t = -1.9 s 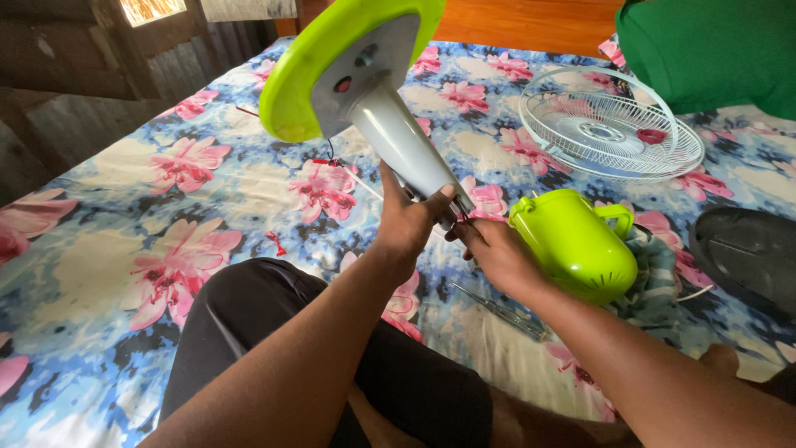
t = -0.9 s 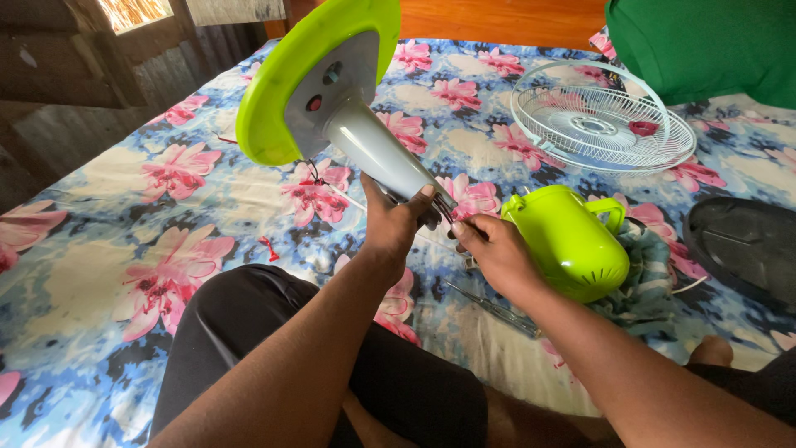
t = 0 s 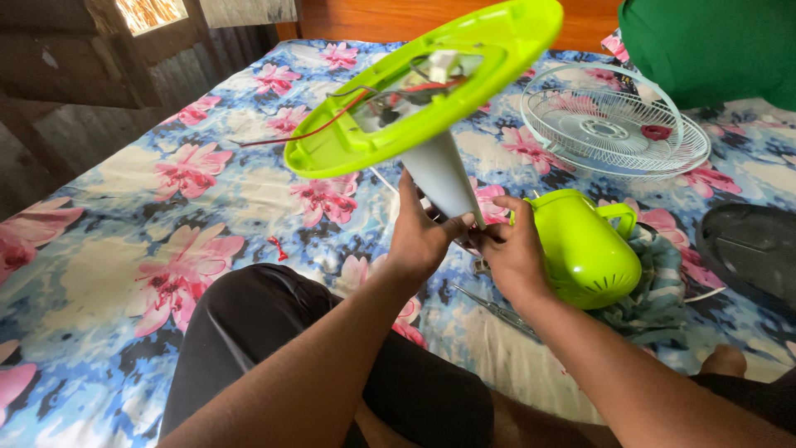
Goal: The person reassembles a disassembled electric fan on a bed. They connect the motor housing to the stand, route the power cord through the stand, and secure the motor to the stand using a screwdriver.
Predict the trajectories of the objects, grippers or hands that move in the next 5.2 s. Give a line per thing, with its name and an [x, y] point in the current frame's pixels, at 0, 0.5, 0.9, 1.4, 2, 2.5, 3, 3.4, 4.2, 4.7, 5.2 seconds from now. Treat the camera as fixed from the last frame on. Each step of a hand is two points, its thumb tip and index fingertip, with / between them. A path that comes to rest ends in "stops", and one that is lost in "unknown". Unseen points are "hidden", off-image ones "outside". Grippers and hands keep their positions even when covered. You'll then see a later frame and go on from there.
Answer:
green and grey fan stand: [425, 131] [430, 141] [444, 148] [451, 158] [452, 162] [455, 160] [458, 164] [433, 144] [433, 158] [429, 150] [444, 151]
green fan motor housing: [581, 248] [581, 248] [581, 248] [581, 248] [581, 248] [581, 248] [581, 248] [581, 248] [581, 248] [559, 243] [556, 248]
red and black wires: [473, 239] [471, 247] [471, 247] [451, 106] [454, 114] [460, 114] [459, 109] [457, 66] hidden hidden hidden
left hand: [469, 218]/[418, 166] [466, 226]/[420, 166] [467, 231]/[428, 162] [462, 239]/[421, 167] [457, 239]/[420, 171] [456, 240]/[422, 174] [458, 236]/[424, 170] [456, 231]/[416, 164] [458, 253]/[421, 208] [464, 247]/[423, 208] [469, 251]/[429, 209]
right hand: [473, 235]/[494, 206] [538, 184]/[535, 172] [451, 28]/[460, 41] [430, 105]/[440, 99] [440, 104]/[448, 105] [428, 103]/[442, 109] [427, 105]/[437, 112] [460, 50]/[465, 51] [587, 66]/[594, 96] [599, 190]/[584, 219] [578, 191]/[569, 208]

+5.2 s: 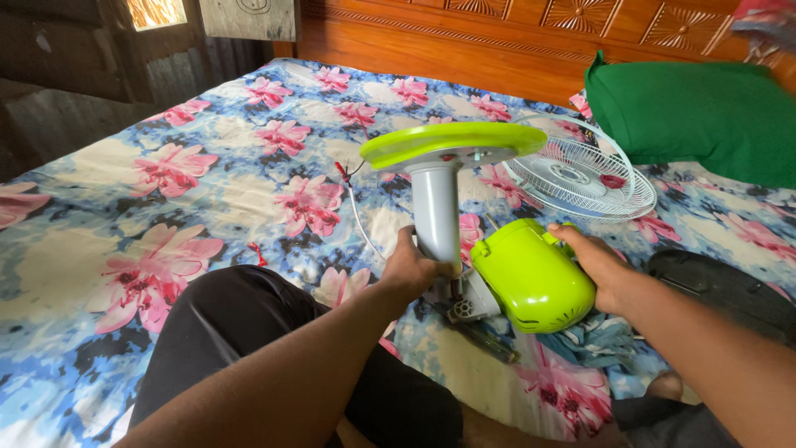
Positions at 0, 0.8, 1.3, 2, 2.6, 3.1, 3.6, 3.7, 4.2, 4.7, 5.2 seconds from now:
green and grey fan stand: [435, 178] [364, 187] [364, 203] [433, 253] [455, 287] [449, 284] [451, 283] [452, 283] [459, 282] [458, 280] [464, 284]
green fan motor housing: [532, 276] [575, 203] [600, 171] [635, 62] [520, 59] [519, 73] [521, 87] [526, 85] [529, 94] [534, 99] [548, 101]
left hand: [452, 273]/[416, 230] [433, 201]/[429, 214] [439, 184]/[442, 198] [459, 181]/[506, 188] [459, 194]/[459, 230] [480, 218]/[463, 177] [476, 206]/[449, 172] [463, 192]/[441, 165] [457, 168]/[459, 162] [461, 169]/[469, 163] [473, 175]/[477, 170]
right hand: [553, 226]/[545, 242] [646, 153]/[640, 155] [686, 107]/[714, 73] outside outside [508, 2]/outside [505, 21]/[507, 9] [521, 14]/[517, 12] [530, 175]/[521, 173] [508, 182]/[498, 177] [516, 166]/[510, 163]

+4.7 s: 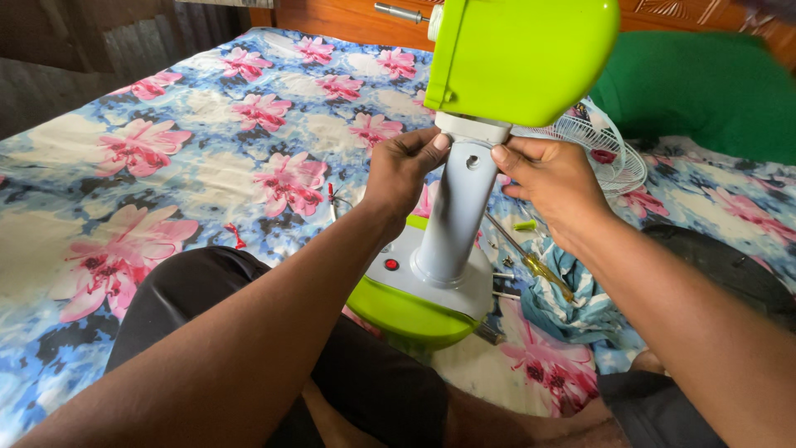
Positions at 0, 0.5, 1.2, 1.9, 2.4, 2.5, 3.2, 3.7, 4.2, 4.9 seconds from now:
green and grey fan stand: [442, 256] [448, 260] [448, 264] [439, 257] [392, 227] [391, 230] [392, 196] [388, 195] [386, 208] [384, 218]
green fan motor housing: [520, 52] [537, 51] [549, 55] [506, 48] [359, 30] [368, 34] [367, 33] [368, 33] [379, 44] [396, 46]
metal bolt: hidden hidden hidden hidden [503, 261] [503, 250] [454, 154] [461, 158] hidden hidden
left hand: [445, 139]/[454, 132] [457, 145]/[462, 140] [475, 147]/[467, 146] [467, 146]/[456, 121] [375, 95]/[355, 90] [367, 86]/[362, 93] [361, 58]/[364, 74] [353, 60]/[366, 75] [358, 67]/[370, 75] [367, 79]/[378, 87]
right hand: [495, 152]/[484, 148] [502, 135]/[497, 132] [515, 143]/[500, 142] [515, 240]/[504, 234] [501, 271]/[508, 264] [498, 252]/[505, 250] [463, 154]/[460, 153] [474, 152]/[466, 153] [398, 66]/[393, 79] [401, 57]/[397, 81]

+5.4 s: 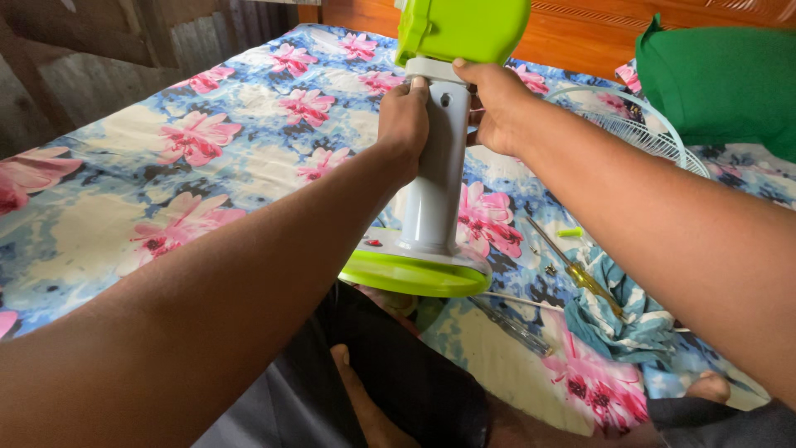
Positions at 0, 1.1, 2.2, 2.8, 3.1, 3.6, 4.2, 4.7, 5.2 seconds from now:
green and grey fan stand: [429, 224] [432, 217] [435, 231] [436, 231] [437, 230] [441, 237] [449, 255] [448, 252] [446, 207]
green fan motor housing: [463, 29] [467, 33] [473, 29] [473, 25] [472, 22] [468, 21] [471, 30] [520, 29] outside
metal bolt: hidden hidden [463, 104] [462, 105] [462, 106] [467, 106] [486, 117] [515, 132] [476, 82]
left hand: [418, 80]/[432, 90] [446, 92]/[456, 110] [451, 100]/[446, 107] [452, 101]/[450, 108] [453, 103]/[450, 108] [459, 108]/[451, 110] [483, 124]/[447, 109] [506, 140]/[495, 131] [466, 89]/[463, 94]
right hand: [457, 63]/[451, 81] [491, 95]/[483, 102] [472, 101]/[477, 103] [467, 101]/[474, 106] [464, 98]/[473, 104] [473, 101]/[478, 102] [497, 122]/[506, 121] [542, 120]/[528, 165] [582, 299]/[603, 302]

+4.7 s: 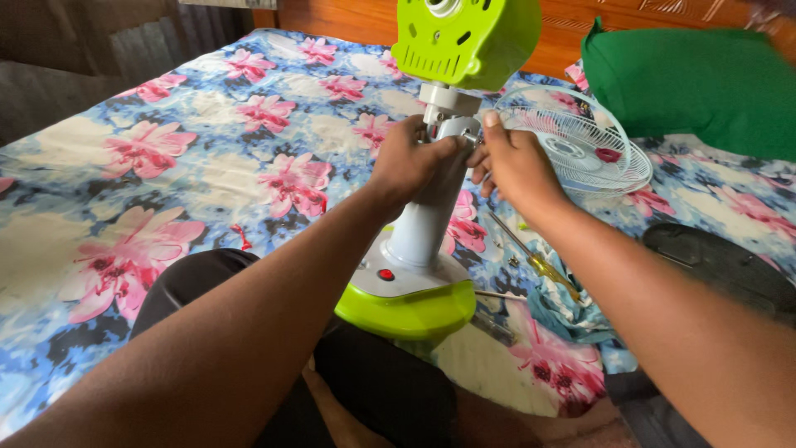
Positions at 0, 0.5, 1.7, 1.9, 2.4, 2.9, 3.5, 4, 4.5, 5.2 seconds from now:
green and grey fan stand: [413, 253] [409, 209] [375, 228] stops
green fan motor housing: [465, 37] [406, 4] [373, 46] [372, 48] [372, 49] [373, 46] [372, 47] [370, 49] [374, 53] [381, 48]
metal bolt: [469, 134] [429, 87] [400, 127] [399, 128] [399, 128] [399, 127] [398, 127] [397, 127] [400, 132] [404, 130]
yellow-handled screwdriver: [535, 260] [540, 265] [492, 195] [492, 195] [490, 193] [486, 194] [491, 194] [485, 210] [489, 196] [497, 192]
left hand: [460, 142]/[450, 134] [419, 94]/[418, 99] [393, 137]/[382, 127] [392, 137]/[381, 126] [392, 137]/[381, 127] [393, 136]/[382, 126] [393, 136]/[384, 126] [391, 137]/[383, 126] [394, 140]/[385, 129] [397, 142]/[388, 129]
right hand: [492, 121]/[483, 165] [545, 289]/[564, 291] [512, 223]/[507, 193] [515, 225]/[509, 194] [514, 226]/[509, 190] [509, 225]/[506, 190] [513, 223]/[508, 189] [508, 226]/[494, 210] [528, 192]/[510, 215] [513, 199]/[491, 218]

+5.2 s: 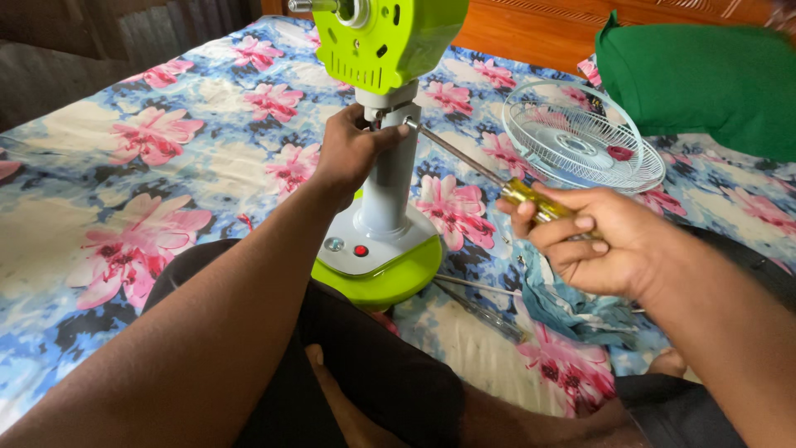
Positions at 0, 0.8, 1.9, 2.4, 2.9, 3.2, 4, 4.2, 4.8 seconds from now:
yellow-handled screwdriver: [507, 187] [509, 171] [504, 186] [510, 190] [507, 184] [496, 182] [490, 184] [484, 193] [517, 239]
left hand: [403, 134]/[393, 120] [414, 127]/[392, 103] [409, 123]/[392, 110] [412, 123]/[395, 113] [412, 128]/[399, 113] [409, 126]/[394, 114] [400, 134]/[383, 118] [402, 133]/[383, 116] [408, 130]/[381, 107]
right hand: [521, 194]/[498, 213] [536, 204]/[528, 160] [525, 188]/[514, 198] [521, 181]/[502, 195] [524, 167]/[505, 184] [506, 198]/[493, 182] [501, 166]/[483, 186] [490, 191]/[487, 192] [516, 225]/[516, 238]

